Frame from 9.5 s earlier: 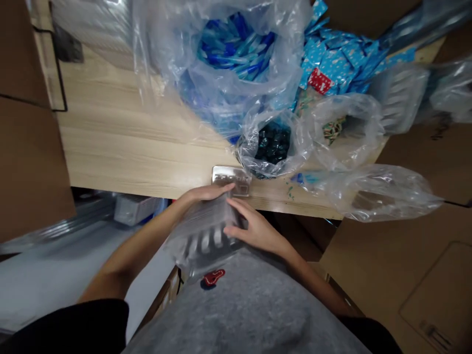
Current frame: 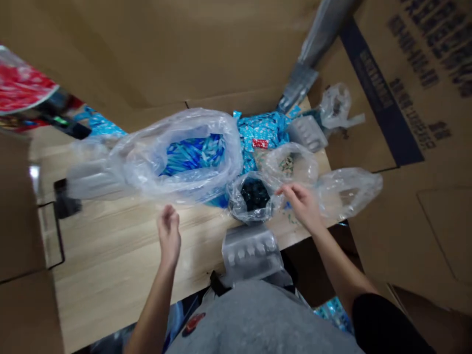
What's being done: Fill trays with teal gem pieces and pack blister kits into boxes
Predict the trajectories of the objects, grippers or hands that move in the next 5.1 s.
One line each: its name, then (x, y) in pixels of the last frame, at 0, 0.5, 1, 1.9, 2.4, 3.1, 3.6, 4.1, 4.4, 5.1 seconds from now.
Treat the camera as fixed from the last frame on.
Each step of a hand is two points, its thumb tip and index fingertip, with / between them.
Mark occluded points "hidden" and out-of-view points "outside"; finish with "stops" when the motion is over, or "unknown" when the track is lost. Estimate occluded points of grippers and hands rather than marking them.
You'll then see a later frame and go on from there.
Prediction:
stack of clear blister trays: (251, 254) (259, 250) (264, 247) (258, 235) (275, 249) (265, 261) stops
clear plastic bag with a few blue pieces: (345, 195) (345, 195) (345, 195) (358, 172) (348, 165) stops

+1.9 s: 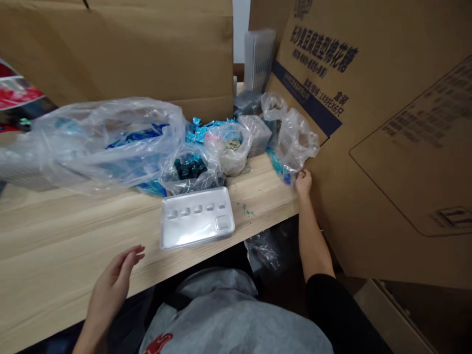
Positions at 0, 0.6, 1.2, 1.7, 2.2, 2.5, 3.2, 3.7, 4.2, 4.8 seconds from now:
stack of clear blister trays: (197, 217) (202, 217) (180, 222) stops
clear plastic bag with a few blue pieces: (295, 146) (284, 139) stops
teal gem piece: hidden hidden hidden hidden hidden hidden hidden (188, 150) (169, 158) (151, 166)
left hand: (133, 253)/(139, 253) (197, 231)/(200, 205) (193, 177)/(200, 167) (188, 171)/(197, 168) (187, 166)/(187, 160) (189, 166)/(187, 160) (178, 157)/(180, 156) (184, 157)/(184, 145) (170, 171)/(171, 160) (158, 177)/(151, 172)
right hand: (299, 172)/(297, 170) (235, 195)/(232, 188) (221, 170)/(218, 169) (215, 164)/(211, 162) (246, 203)/(258, 198) (218, 201)/(219, 193) (181, 161)/(174, 151) (190, 147)/(195, 150) (172, 159)/(175, 160) (168, 179)/(149, 162)

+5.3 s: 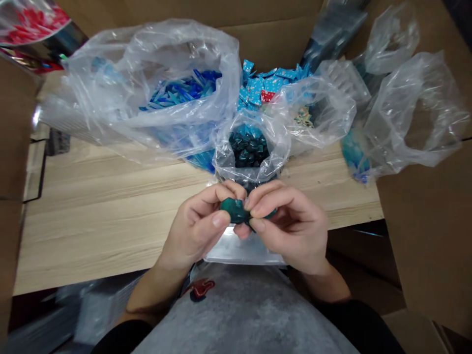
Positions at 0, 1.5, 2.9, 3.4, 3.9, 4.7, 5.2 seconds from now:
teal gem piece: (235, 209) (252, 216) (249, 221) stops
teal gem piece: hidden hidden (245, 142) (225, 149) (246, 180) (257, 195) (253, 202)
teal gem piece: hidden hidden hidden hidden (280, 180) (283, 195) (285, 196)
left hand: (238, 213)/(238, 221) (221, 191)/(233, 189) (247, 142)/(246, 142) (225, 154)/(228, 150) (244, 194)/(241, 160) (248, 215)/(255, 207) (252, 209)/(253, 205)
right hand: (244, 219)/(252, 221) (256, 227)/(248, 214) (257, 150)/(247, 141) (250, 148)/(243, 136) (251, 191)/(242, 169) (263, 199)/(254, 184) (259, 199)/(250, 191)

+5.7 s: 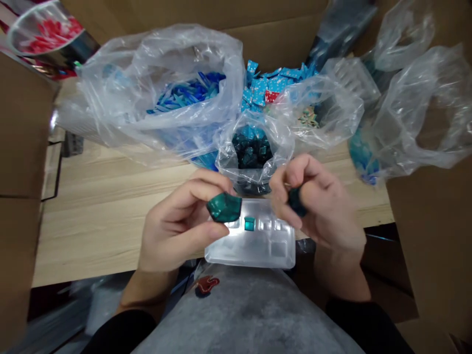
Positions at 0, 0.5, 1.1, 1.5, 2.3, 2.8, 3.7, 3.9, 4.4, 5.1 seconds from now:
teal gem piece: (224, 207) (257, 218) (282, 226) stops
teal gem piece: (296, 201) (292, 226) hidden hidden (274, 211) (272, 205) (269, 200) (266, 196) (267, 202) (263, 207)
left hand: (225, 224)/(230, 208) (256, 238)/(264, 224) (248, 220)/(257, 212) (251, 218)/(259, 210) (262, 216)/(272, 204) (259, 215)/(280, 206) (260, 212)/(255, 227) (258, 215)/(264, 212) (252, 210)/(262, 203) (248, 211)/(253, 207)
right hand: (296, 179)/(294, 189) (262, 230)/(244, 212) (283, 238)/(276, 223) (287, 232)/(275, 211) (276, 222)/(270, 195) (267, 212)/(259, 198) (269, 210)/(266, 200) (268, 209)/(272, 200) (276, 209)/(274, 228) (274, 214)/(270, 232)

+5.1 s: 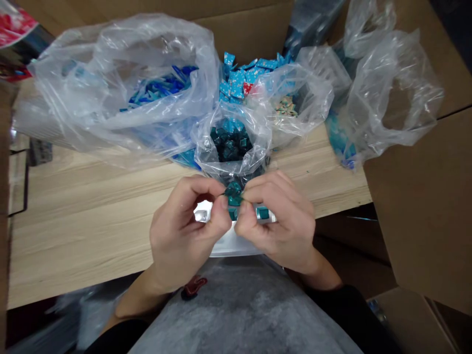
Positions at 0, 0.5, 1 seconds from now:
left hand: (221, 198)/(223, 193) (229, 197)/(235, 204) (223, 195)/(220, 188)
right hand: (244, 197)/(240, 214) (242, 193)/(232, 187) (252, 189)/(255, 205)

